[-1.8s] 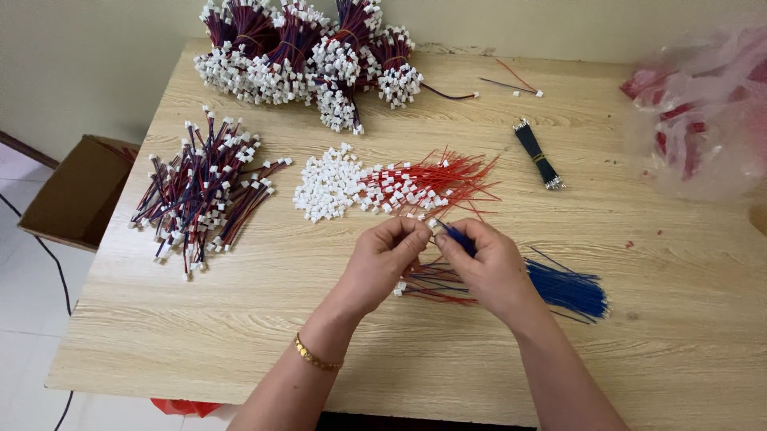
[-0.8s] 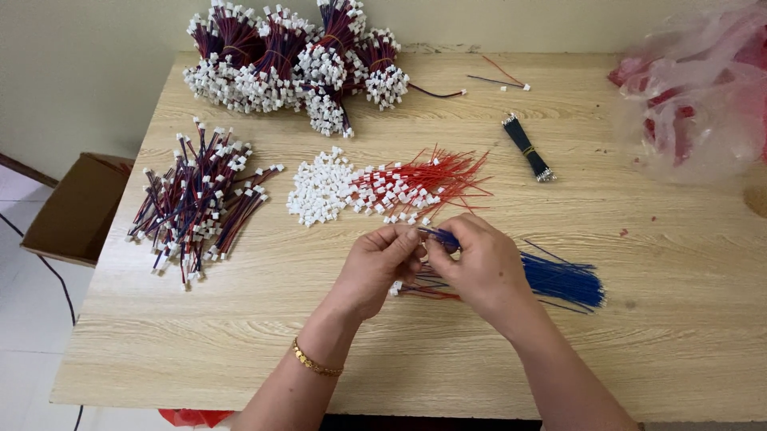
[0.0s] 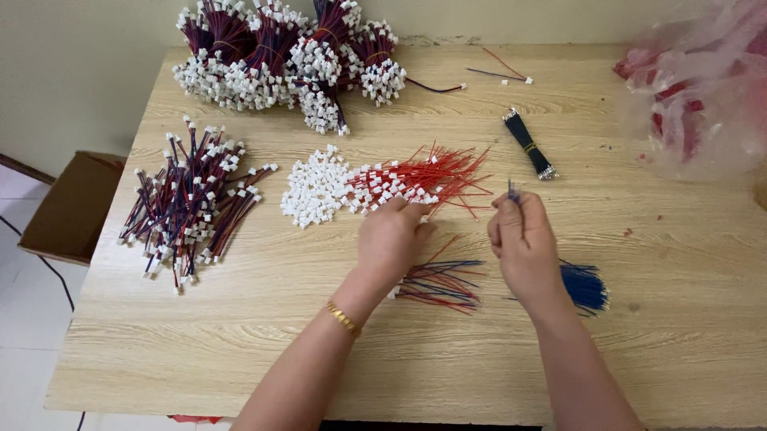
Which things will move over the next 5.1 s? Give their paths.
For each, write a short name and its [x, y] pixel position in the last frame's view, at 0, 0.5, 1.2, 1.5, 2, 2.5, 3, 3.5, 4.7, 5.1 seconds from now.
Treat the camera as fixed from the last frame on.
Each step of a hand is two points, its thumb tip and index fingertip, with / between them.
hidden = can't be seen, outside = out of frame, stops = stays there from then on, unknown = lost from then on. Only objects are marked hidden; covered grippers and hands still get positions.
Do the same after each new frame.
small bunch of blue wires: [513, 195] [462, 227] [459, 241] [455, 242] [456, 243] [476, 218] [470, 213] [455, 222] [466, 241] [462, 244]
red wire with white connector: hidden [420, 216] [427, 241] [420, 241] [426, 242] [430, 256] hidden hidden hidden hidden
red wire with white connector: hidden hidden hidden hidden hidden hidden hidden [416, 224] [426, 235] [425, 238]
left hand: [427, 228]/[424, 214] [417, 228]/[415, 218] [421, 246]/[427, 239] [410, 240]/[419, 229] [418, 244]/[426, 233] [416, 254]/[422, 245] [413, 218]/[413, 211] [403, 217]/[403, 210] [414, 233]/[425, 233] [414, 229]/[428, 232]
right hand: [508, 200]/[492, 208] [452, 230]/[448, 228] [440, 243]/[440, 236] [437, 244]/[440, 240] [437, 244]/[443, 244] [462, 220]/[458, 235] [471, 219]/[466, 226] [454, 227]/[449, 230] [443, 245]/[442, 240] [442, 245]/[444, 244]

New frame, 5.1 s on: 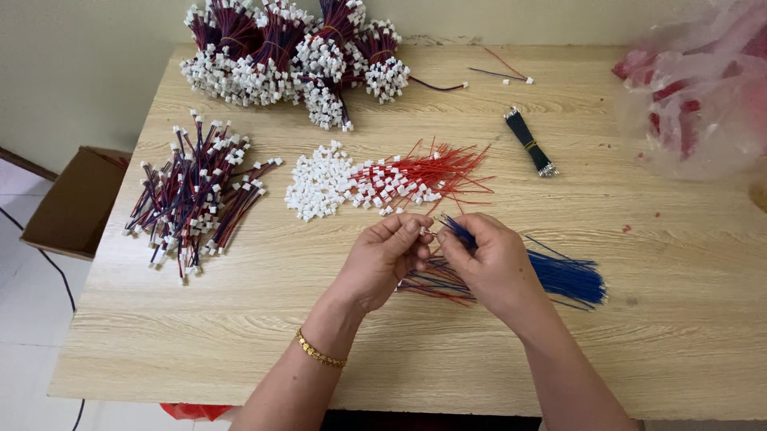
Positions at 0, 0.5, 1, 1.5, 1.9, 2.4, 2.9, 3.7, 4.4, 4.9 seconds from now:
small bunch of blue wires: [461, 233] [460, 234] [452, 230] [483, 196] [445, 217] [442, 223] [463, 225] [456, 224] [497, 177] [448, 186]
red wire with white connector: hidden hidden hidden hidden [413, 210] [427, 223] [426, 221] [429, 225] hidden hidden
left hand: [415, 220]/[429, 223] [418, 222]/[431, 224] [425, 229]/[431, 232] [420, 231]/[412, 220] [409, 218]/[411, 211] [423, 221]/[424, 222] [416, 214]/[429, 215] [421, 216]/[431, 217] [398, 202]/[399, 192] [399, 169]/[400, 165]
right hand: [442, 235]/[444, 233] [443, 235]/[447, 235] [442, 230]/[443, 233] [476, 200]/[470, 208] [442, 221]/[438, 220] [436, 230]/[432, 225] [444, 223]/[445, 222] [439, 225]/[443, 226] [490, 182]/[477, 189] [449, 194]/[447, 190]

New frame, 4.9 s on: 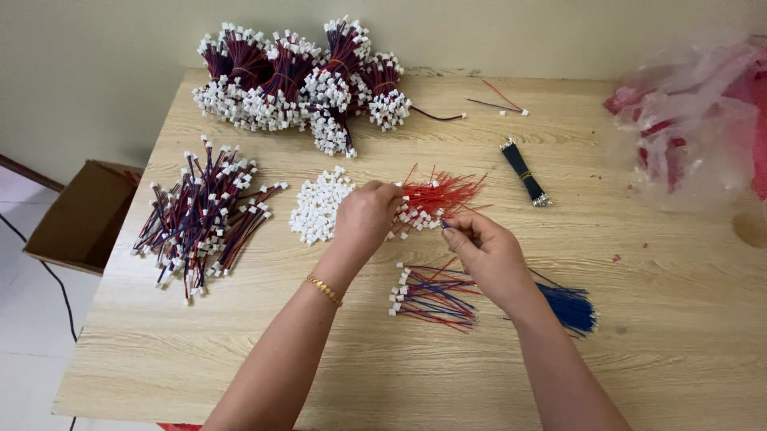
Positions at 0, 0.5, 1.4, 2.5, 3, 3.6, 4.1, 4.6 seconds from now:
small bunch of blue wires: [447, 225] [436, 225] [459, 230] [460, 233] [457, 232] [457, 232] [445, 238] [507, 196]
red wire with white connector: [406, 183] [426, 221] [430, 227] [434, 228] [430, 227] [427, 228] [426, 229] hidden
left hand: [399, 203]/[401, 198] [421, 227]/[423, 217] [421, 227]/[426, 221] [419, 233]/[427, 224] [416, 231]/[423, 223] [415, 230]/[422, 221] [420, 236]/[425, 229] [420, 209]/[425, 206]
right hand: [448, 232]/[446, 228] [432, 232]/[432, 227] [437, 234]/[439, 228] [441, 235]/[448, 235] [436, 235]/[441, 233] [437, 236]/[438, 233] [427, 243]/[431, 240] [506, 205]/[495, 200]

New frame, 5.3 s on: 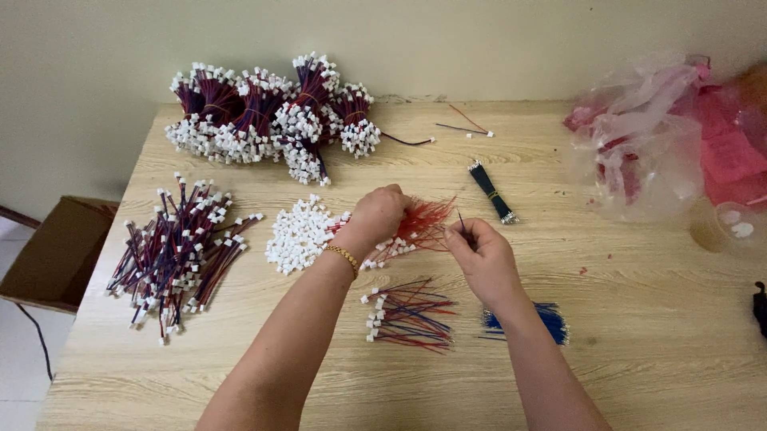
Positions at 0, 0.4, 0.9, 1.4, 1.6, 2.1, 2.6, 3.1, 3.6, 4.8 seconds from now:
small bunch of blue wires: [465, 231] [464, 237] [462, 233] [429, 245] [427, 247] [422, 249] hidden hidden hidden hidden
red wire with white connector: hidden hidden [396, 199] [400, 239] [397, 241] [397, 245] [395, 250] hidden hidden hidden
left hand: [401, 214]/[409, 216] [403, 211]/[404, 209] [394, 198]/[396, 190] [389, 231]/[400, 230] [385, 232]/[396, 232] [391, 238]/[397, 236] [388, 247]/[392, 247] [379, 269]/[378, 263] [375, 243]/[378, 236] [388, 251]/[390, 236]
right hand: [448, 235]/[448, 234] [445, 236]/[446, 237] [439, 232]/[440, 232] [411, 249]/[416, 248] [410, 253]/[413, 250] [405, 255]/[411, 256] [407, 245]/[407, 246] [423, 241]/[422, 240] [407, 251]/[407, 245] [399, 253]/[404, 254]

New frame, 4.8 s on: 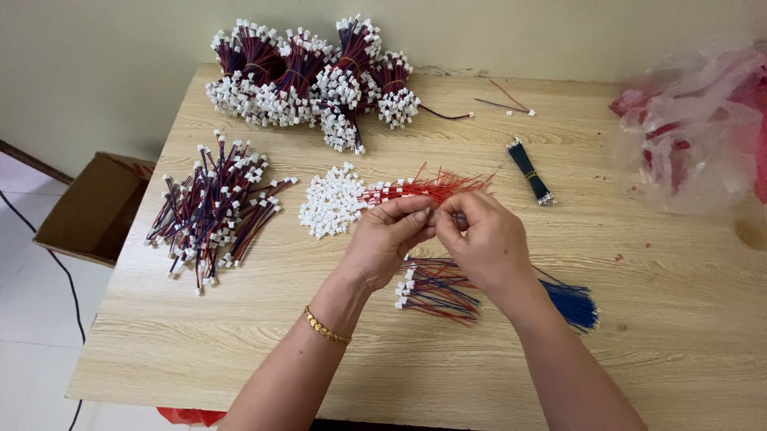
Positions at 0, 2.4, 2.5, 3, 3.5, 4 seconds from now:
thick bunch of blue wires: hidden hidden hidden [555, 266] [592, 229] [515, 270]
right hand: [439, 215]/[444, 216] [533, 303]/[542, 266] [537, 303]/[549, 270] [553, 272]/[555, 267] [599, 238]/[594, 230] [520, 266]/[517, 270]

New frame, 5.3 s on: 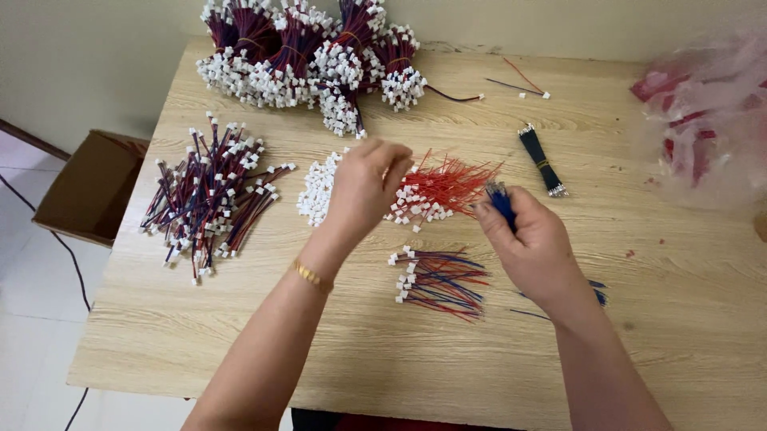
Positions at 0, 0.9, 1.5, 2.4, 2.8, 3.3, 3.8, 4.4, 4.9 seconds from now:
thick bunch of blue wires: [502, 206] [462, 227] [460, 223] [453, 229] [516, 198] [501, 208] [495, 212] [488, 211] [469, 226]
red wire with white connector: [413, 166] [431, 222] [431, 221] [432, 233] hidden hidden hidden hidden hidden
red wire with white connector: hidden hidden hidden hidden hidden hidden hidden [415, 187] [432, 217]
left hand: [410, 164]/[409, 159] [421, 215]/[435, 214] [420, 215]/[434, 214] [428, 233]/[434, 233] [399, 225]/[401, 216] [410, 190]/[405, 191] [421, 191]/[412, 186] [408, 194]/[410, 186] [420, 222]/[425, 209]
right hand: [479, 204]/[480, 210] [449, 230]/[452, 228] [449, 231]/[455, 231] [451, 235]/[453, 233] [501, 201]/[499, 209] [485, 204]/[488, 204] [474, 207]/[474, 210] [462, 211]/[463, 208] [444, 227]/[450, 222]

